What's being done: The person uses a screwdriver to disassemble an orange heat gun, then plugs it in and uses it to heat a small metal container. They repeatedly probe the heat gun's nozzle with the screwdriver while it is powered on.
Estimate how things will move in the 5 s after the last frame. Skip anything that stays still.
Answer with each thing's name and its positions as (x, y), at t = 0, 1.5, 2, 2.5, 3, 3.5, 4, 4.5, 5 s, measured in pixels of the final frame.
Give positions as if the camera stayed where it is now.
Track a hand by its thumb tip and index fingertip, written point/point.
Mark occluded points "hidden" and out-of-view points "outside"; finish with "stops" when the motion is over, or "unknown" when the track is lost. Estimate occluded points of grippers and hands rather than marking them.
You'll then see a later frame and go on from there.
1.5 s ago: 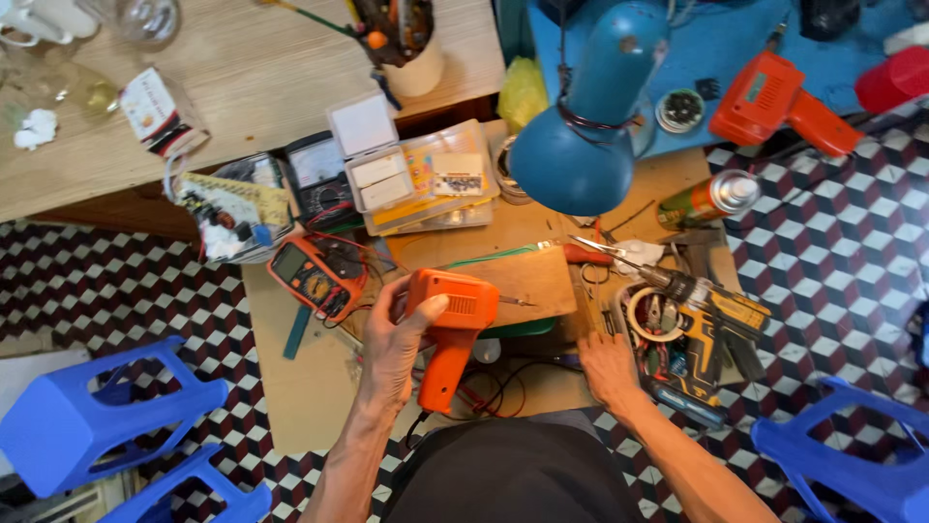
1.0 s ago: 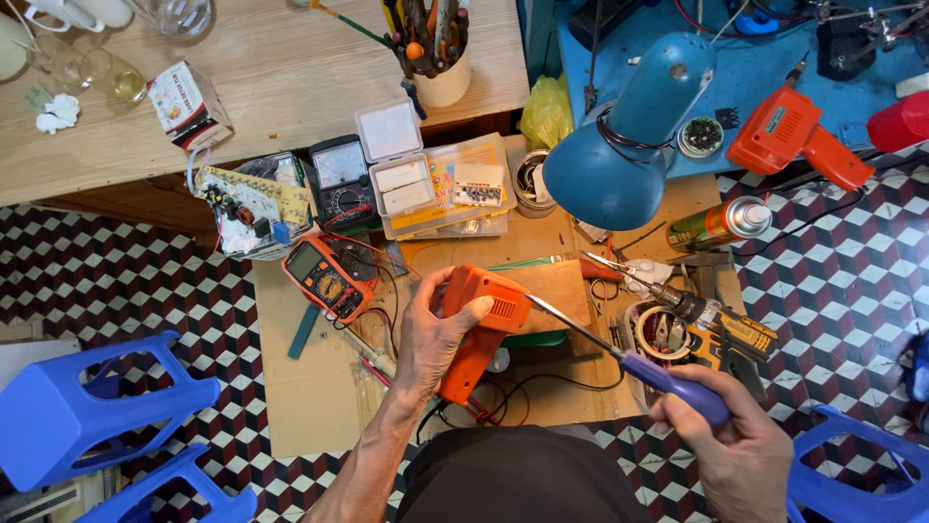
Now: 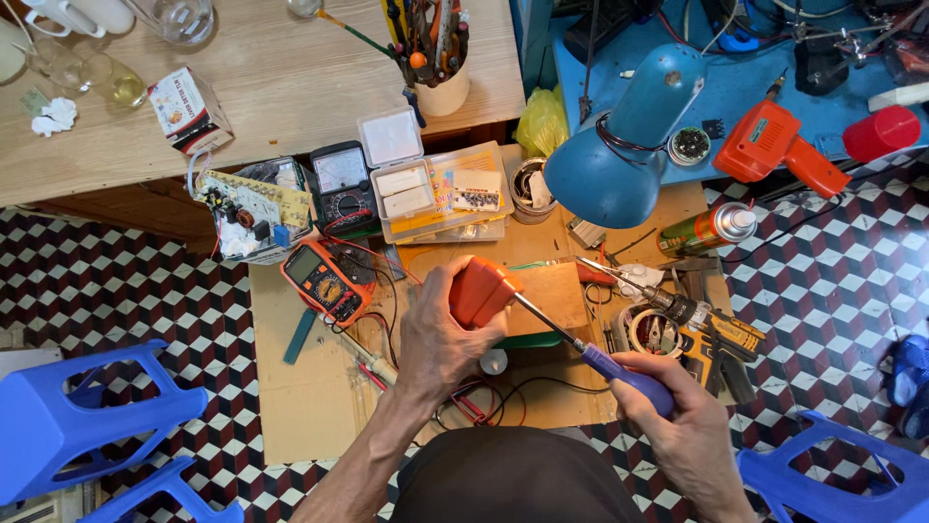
orange heat gun: (478, 296) (456, 284) (458, 300) (441, 304) (550, 344) (559, 350) (554, 324) (562, 293) (557, 282)
left hand: (502, 315)/(472, 262) (487, 344)/(515, 319) (480, 322)/(492, 302) (474, 309)/(471, 297) (592, 353)/(587, 351) (592, 362)/(589, 367) (587, 332)/(587, 332) (599, 294)/(598, 293) (596, 277)/(584, 287)
right hand: (610, 387)/(609, 363) (500, 277)/(484, 270) (496, 293)/(488, 275) (496, 337)/(494, 308) (613, 399)/(592, 374) (575, 371)/(548, 366) (571, 374)/(582, 344) (592, 332)/(588, 315) (580, 307)/(575, 278)

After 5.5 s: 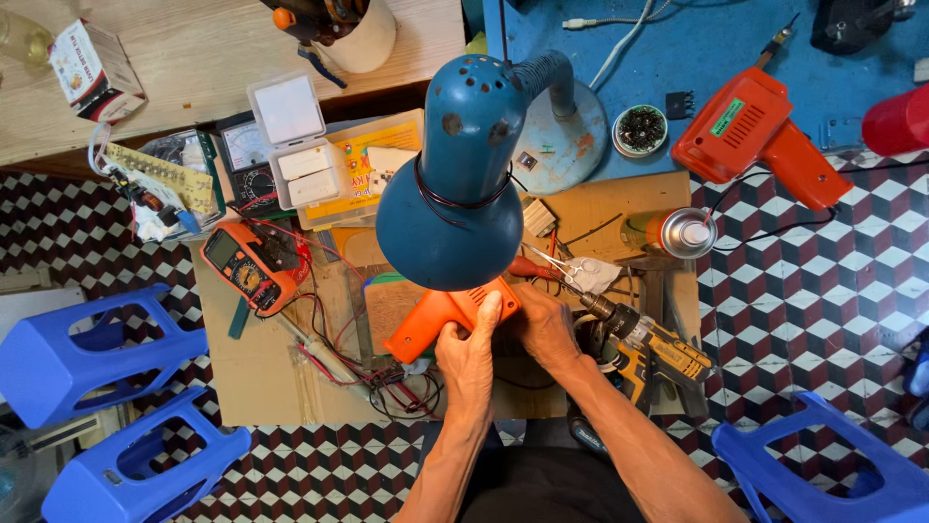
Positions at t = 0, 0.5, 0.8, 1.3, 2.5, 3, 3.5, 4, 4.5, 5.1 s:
orange heat gun: (453, 308) (434, 312) (430, 313) (426, 316) (426, 317) (424, 323) (428, 313) (443, 315) (456, 318) (457, 322)
left hand: (492, 297)/(488, 317) (479, 297)/(477, 320) (479, 298)/(474, 320) (476, 299)/(474, 326) (478, 298)/(475, 314) (474, 301)/(473, 323) (463, 302)/(463, 304) (478, 348)/(397, 286) (496, 343)/(411, 280) (499, 348)/(422, 294)
right hand: (512, 310)/(505, 289) (516, 311)/(506, 296) (512, 307)/(509, 301) (508, 316)/(509, 309) (510, 312)/(506, 305) (511, 312)/(502, 306) (491, 301)/(484, 295) (486, 315)/(482, 299) (539, 305)/(521, 296) (516, 325)/(512, 317)

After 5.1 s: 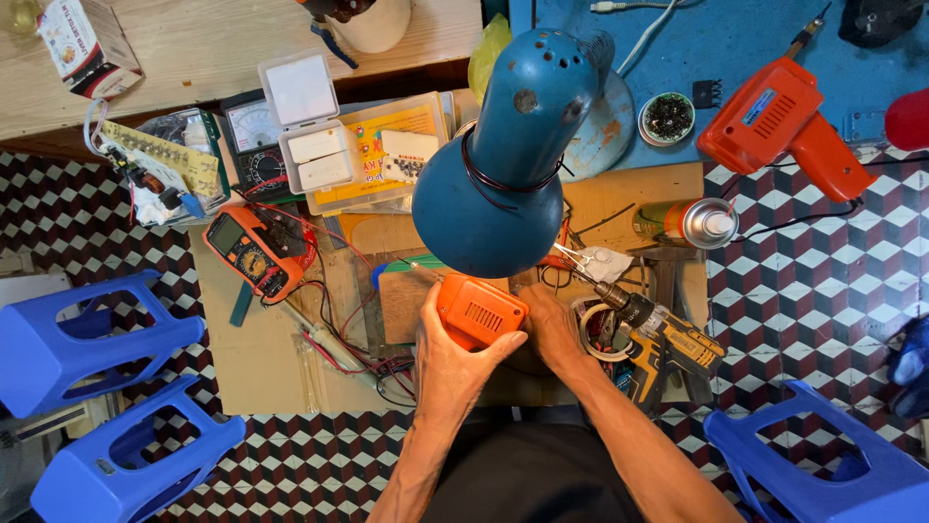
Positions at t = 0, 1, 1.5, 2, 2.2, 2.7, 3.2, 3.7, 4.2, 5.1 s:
right hand: (527, 311)/(523, 304) (514, 311)/(502, 279) (519, 316)/(505, 293) (525, 309)/(515, 290) (531, 309)/(522, 291) (531, 304)/(521, 285) (526, 311)/(517, 292) (523, 311)/(514, 291) (531, 306)/(524, 283) (529, 297)/(522, 270)

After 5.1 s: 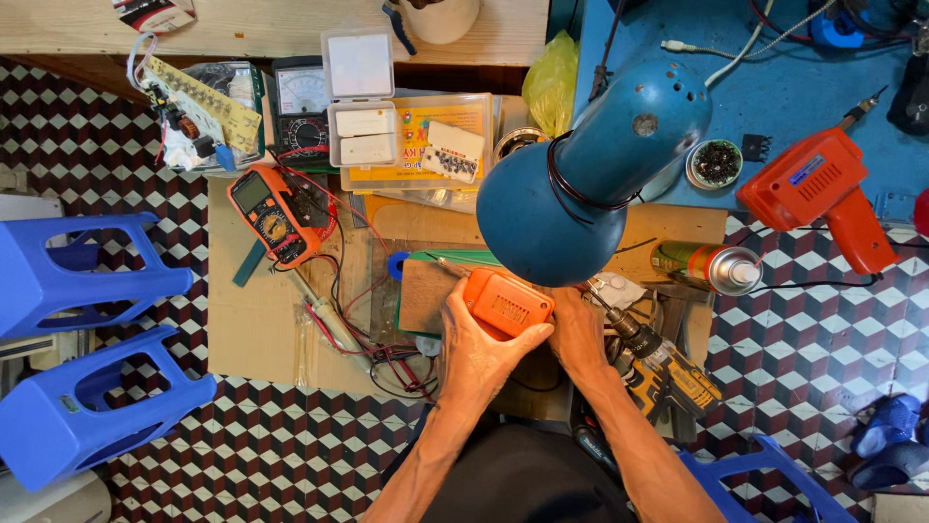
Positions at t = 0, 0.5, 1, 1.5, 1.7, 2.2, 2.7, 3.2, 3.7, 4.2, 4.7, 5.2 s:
orange heat gun: (507, 305) (504, 306) (503, 305) (510, 310) (508, 307) (513, 308) (514, 307) (512, 305) (511, 305) (506, 307) (504, 308) (480, 340)
left hand: (548, 330)/(470, 276) (545, 331)/(466, 279) (543, 332)/(465, 278) (549, 334)/(470, 277) (549, 333)/(471, 279) (552, 332)/(476, 277) (554, 331)/(477, 277) (551, 329)/(475, 277) (550, 330)/(475, 275) (546, 333)/(466, 272) (543, 336)/(466, 276) (499, 376)/(444, 294)
right hand: (549, 307)/(546, 280) (539, 318)/(531, 296) (540, 317)/(539, 300) (550, 321)/(559, 305) (550, 311)/(546, 276) (553, 312)/(561, 286) (553, 314)/(545, 279) (543, 313)/(538, 286) (544, 311)/(536, 287) (527, 326)/(523, 294) (537, 325)/(528, 306) (569, 358)/(570, 335)

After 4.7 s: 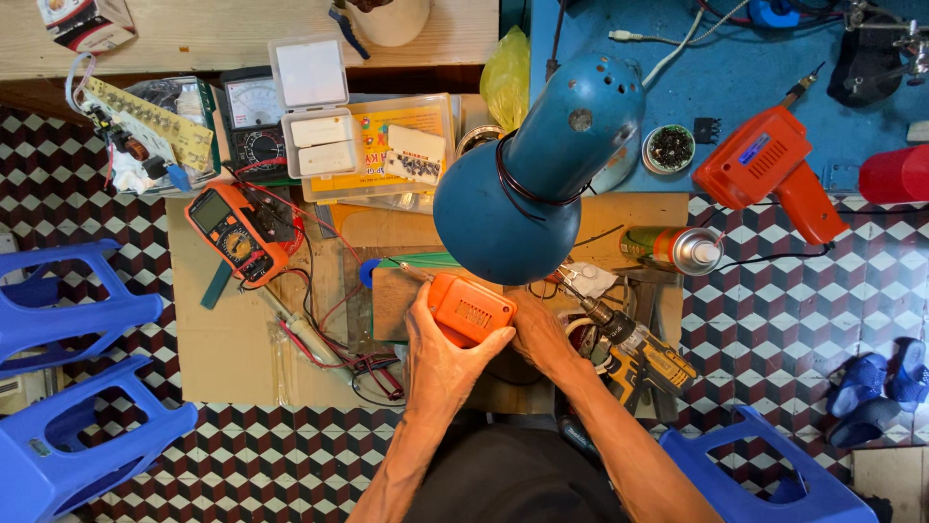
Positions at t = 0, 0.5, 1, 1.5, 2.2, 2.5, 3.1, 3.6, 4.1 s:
orange heat gun: (469, 311) (445, 344) (398, 387) (374, 392) (418, 388) (410, 393) (391, 389) stops
purple-handled screwdriver: hidden (534, 343) (551, 429) (550, 395) (572, 430) (547, 463) (513, 488) (505, 494) (509, 465)
left hand: (508, 335)/(429, 282) (465, 379)/(406, 301) (342, 386)/(415, 349) (327, 388)/(399, 333) (370, 393)/(438, 337) (362, 398)/(432, 336) (357, 385)/(428, 347) (355, 381)/(429, 338) (347, 398)/(426, 332)
right hand: (506, 323)/(496, 306) (536, 354)/(535, 332) (613, 454)/(583, 417) (607, 447)/(612, 409) (596, 476)/(610, 451) (583, 486)/(562, 478) outside/(533, 481) (505, 522)/(522, 481) (515, 494)/(518, 464)

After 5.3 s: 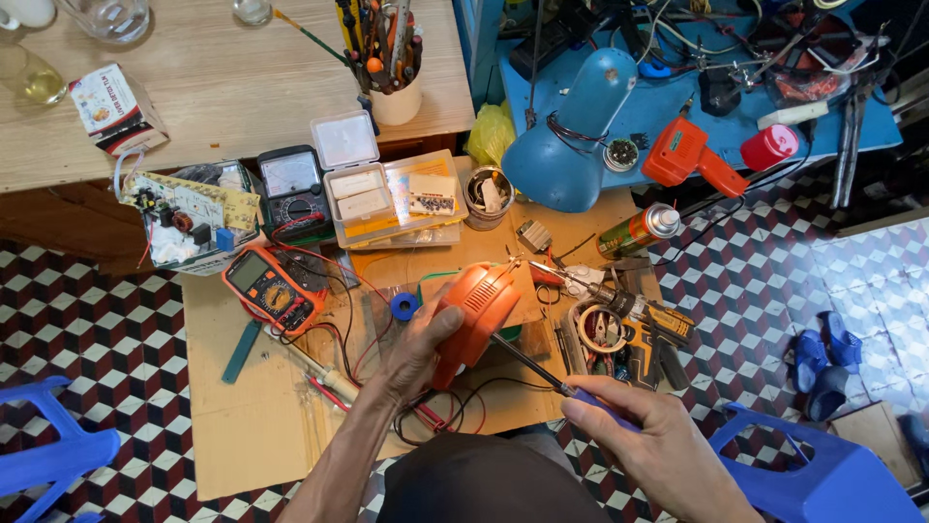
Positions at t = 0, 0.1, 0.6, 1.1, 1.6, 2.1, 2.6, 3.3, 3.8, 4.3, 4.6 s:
purple-handled screwdriver: (566, 389) (561, 382) (587, 346) (578, 352) (570, 348) (591, 367) (588, 371) (569, 298) (554, 284) (550, 278) (551, 273)
left hand: (449, 316)/(474, 274) (447, 309)/(476, 275) (399, 287)/(469, 277) (406, 282)/(474, 277) (434, 283)/(484, 280) (441, 285)/(486, 284) (449, 286)/(492, 287) (438, 275)/(495, 278) stops
right hand: (571, 401)/(562, 386) (571, 396)/(561, 382) (602, 372)/(596, 338) (592, 376)/(587, 345) (590, 390)/(574, 344) (591, 358)/(582, 365) (596, 356)/(584, 386) (547, 307)/(572, 286) (549, 294)/(545, 272) (544, 280)/(567, 268) (543, 297)/(562, 284)

